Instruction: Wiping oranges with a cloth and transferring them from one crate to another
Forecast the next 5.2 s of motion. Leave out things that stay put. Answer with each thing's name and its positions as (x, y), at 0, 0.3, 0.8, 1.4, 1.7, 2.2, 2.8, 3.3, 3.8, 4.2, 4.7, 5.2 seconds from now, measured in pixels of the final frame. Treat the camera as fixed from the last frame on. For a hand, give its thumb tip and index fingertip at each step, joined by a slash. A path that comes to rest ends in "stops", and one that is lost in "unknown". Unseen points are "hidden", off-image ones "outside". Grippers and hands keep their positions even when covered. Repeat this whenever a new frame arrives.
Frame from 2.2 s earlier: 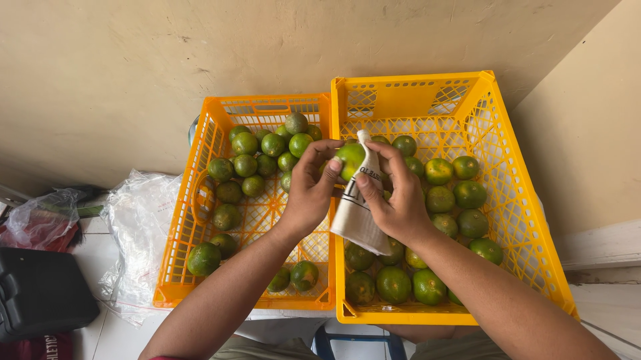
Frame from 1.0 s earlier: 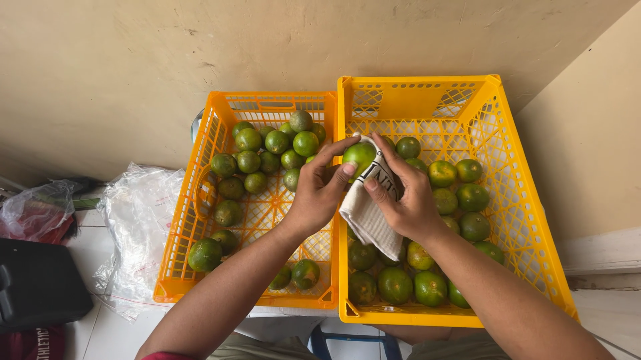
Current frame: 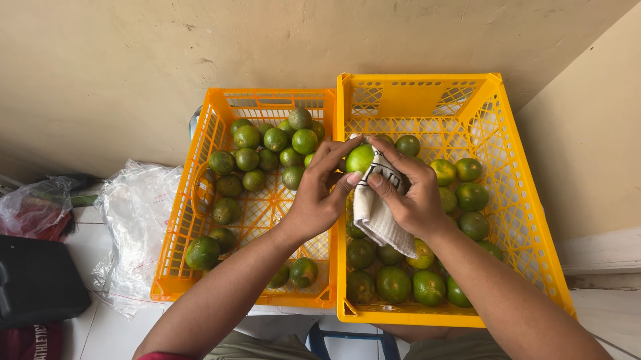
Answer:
white printed cloth: (379, 205) (381, 207) (364, 195) (373, 199) (377, 208) (368, 196) (377, 189) (383, 208) (366, 197) (376, 188) (377, 186) (385, 184)
glossy green orange: (360, 160) (362, 164) (348, 166) (355, 162) (360, 162) (352, 162) (357, 159) (366, 167) (352, 173) (361, 157) (355, 156) (357, 155)
left hand: (355, 170)/(358, 136) (359, 174)/(370, 145) (335, 142)/(357, 146) (359, 173)/(360, 135) (358, 176)/(366, 146) (345, 156)/(350, 143) (357, 173)/(361, 132) (361, 178)/(376, 152) (342, 154)/(349, 154) (360, 166)/(364, 136) (355, 161)/(355, 136) (350, 158)/(357, 129)
right hand: (370, 178)/(371, 143) (376, 179)/(376, 142) (353, 193)/(353, 152) (359, 185)/(364, 144) (371, 183)/(375, 142) (353, 187)/(353, 142) (362, 185)/(371, 141) (379, 175)/(372, 145) (351, 197)/(352, 152) (361, 184)/(379, 133) (364, 180)/(371, 142) (381, 165)/(380, 146)

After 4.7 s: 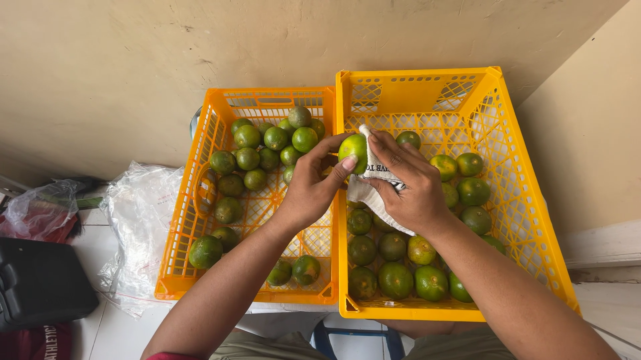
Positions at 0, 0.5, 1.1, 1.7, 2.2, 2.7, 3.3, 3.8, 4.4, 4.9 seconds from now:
white printed cloth: (376, 182) (384, 180) (376, 173) (381, 175) (384, 180) (376, 180) (391, 172) (373, 190) (368, 193) (370, 195)
glossy green orange: (354, 153) (355, 151) (351, 157) (355, 161) (359, 165) (355, 154) (356, 157) (363, 161) (358, 157) (358, 159)
left hand: (354, 157)/(354, 133) (348, 155)/(355, 126) (356, 160)/(353, 130) (358, 164)/(357, 137) (358, 167)/(360, 143) (352, 159)/(351, 132) (344, 157)/(355, 136) (362, 171)/(365, 141) (345, 158)/(356, 142) (352, 162)/(357, 143)
right hand: (363, 176)/(369, 139) (380, 162)/(378, 143) (380, 160)/(362, 147) (385, 156)/(367, 157) (390, 158)/(374, 166) (376, 168)/(366, 139) (431, 144)/(403, 134) (384, 167)/(376, 128) (363, 177)/(371, 129) (368, 167)/(365, 131)

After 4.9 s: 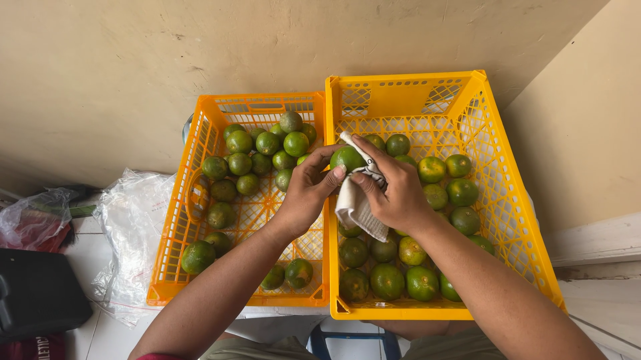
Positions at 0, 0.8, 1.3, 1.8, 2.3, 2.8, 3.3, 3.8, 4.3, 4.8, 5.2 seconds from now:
white printed cloth: (359, 197) (357, 187) (361, 191) (369, 190) (364, 193) (359, 198) (362, 198) (355, 194) (361, 185) (359, 172) (343, 131)
glossy green orange: (347, 162) (344, 156) (345, 154) (349, 158) (348, 161) (348, 166) (345, 167) (343, 168) (343, 158) (329, 147) (267, 121)
left hand: (341, 165)/(346, 146) (332, 163)/(334, 144) (332, 162)/(333, 146) (339, 166)/(347, 139) (331, 161)/(342, 147) (328, 159)/(342, 154) (346, 172)/(351, 155) (345, 166)/(348, 156) (341, 167)/(332, 146) (331, 156)/(315, 138) (272, 129)/(248, 120)
right hand: (355, 169)/(352, 135) (349, 178)/(349, 139) (348, 178)/(356, 133) (363, 166)/(360, 138) (352, 175)/(353, 144) (348, 178)/(347, 148) (360, 167)/(352, 155) (354, 172)/(346, 168) (363, 163)/(355, 141) (369, 163)/(357, 155) (356, 166)/(345, 154)

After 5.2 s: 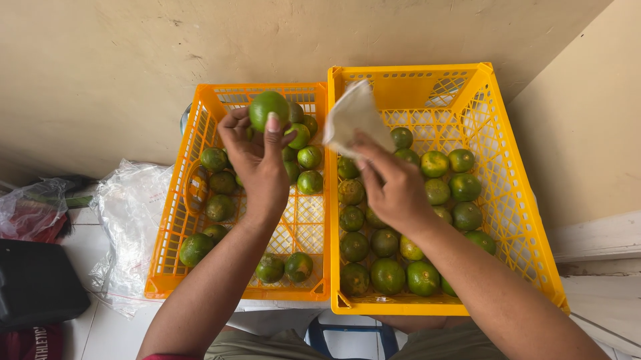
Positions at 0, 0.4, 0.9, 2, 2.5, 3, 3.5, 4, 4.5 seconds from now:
white printed cloth: (353, 120) (332, 175) (337, 178) (357, 200) stops
glossy green orange: (268, 111) (298, 126) (311, 148) (351, 161) (355, 161) (357, 161) (432, 112) (429, 134) (423, 139)
left hand: (273, 120)/(249, 110) (300, 128)/(283, 124) (313, 139)/(299, 144) (359, 179)/(348, 151) (362, 178)/(348, 148) (360, 178)/(350, 147) (382, 180)/(377, 162) (412, 181)/(415, 135) (409, 182)/(407, 144)
right hand: (360, 159)/(349, 147) (343, 173)/(331, 159) (328, 194)/(330, 157) (352, 156)/(349, 146) (351, 161)/(350, 142) (352, 164)/(352, 143) (429, 119)/(446, 103) (426, 139)/(443, 127) (423, 142)/(436, 132)

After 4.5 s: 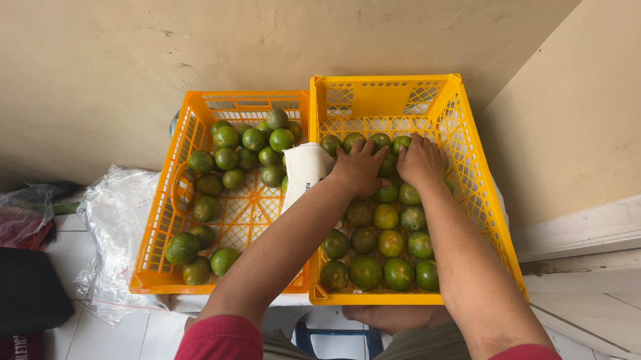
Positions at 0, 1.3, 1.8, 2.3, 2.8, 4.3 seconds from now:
dull green orange: (272, 175) (272, 175) (272, 175) (272, 175) (255, 185) (222, 148)
left hand: (388, 184)/(386, 149) (272, 161)/(274, 147) (239, 198)/(235, 183) (258, 210)/(251, 185) (257, 199)/(248, 174) (219, 148)/(214, 135)
right hand: (401, 147)/(413, 138) (344, 161)/(335, 152) (279, 185)/(270, 171) (271, 196)/(263, 177) (266, 200)/(257, 181) (309, 205)/(306, 200)

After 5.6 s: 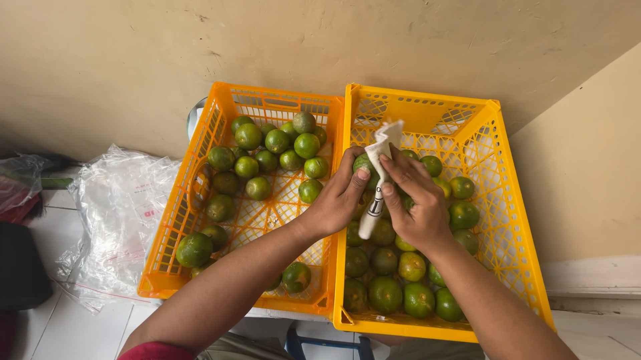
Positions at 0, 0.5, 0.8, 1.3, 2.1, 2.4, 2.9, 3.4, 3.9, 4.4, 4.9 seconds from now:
white printed cloth: (379, 178) (388, 196) (384, 202) (383, 199) (387, 202) (385, 200) (384, 201) (381, 199) (385, 202) stops
left hand: (360, 167)/(371, 159) (369, 172)/(375, 161) (369, 173)/(371, 157) (367, 166)/(371, 155) (383, 175)/(380, 151) (363, 164)/(370, 152) (362, 166)/(367, 151) (366, 169)/(367, 153) (376, 181)/(369, 153) (367, 172)/(367, 144) (376, 179)/(380, 143)
right hand: (386, 184)/(379, 154) (400, 178)/(383, 152) (387, 184)/(377, 158) (384, 181)/(376, 155) (397, 174)/(384, 158) (392, 175)/(376, 160) (391, 174)/(379, 157) (386, 177)/(377, 154) (405, 171)/(387, 145) stops

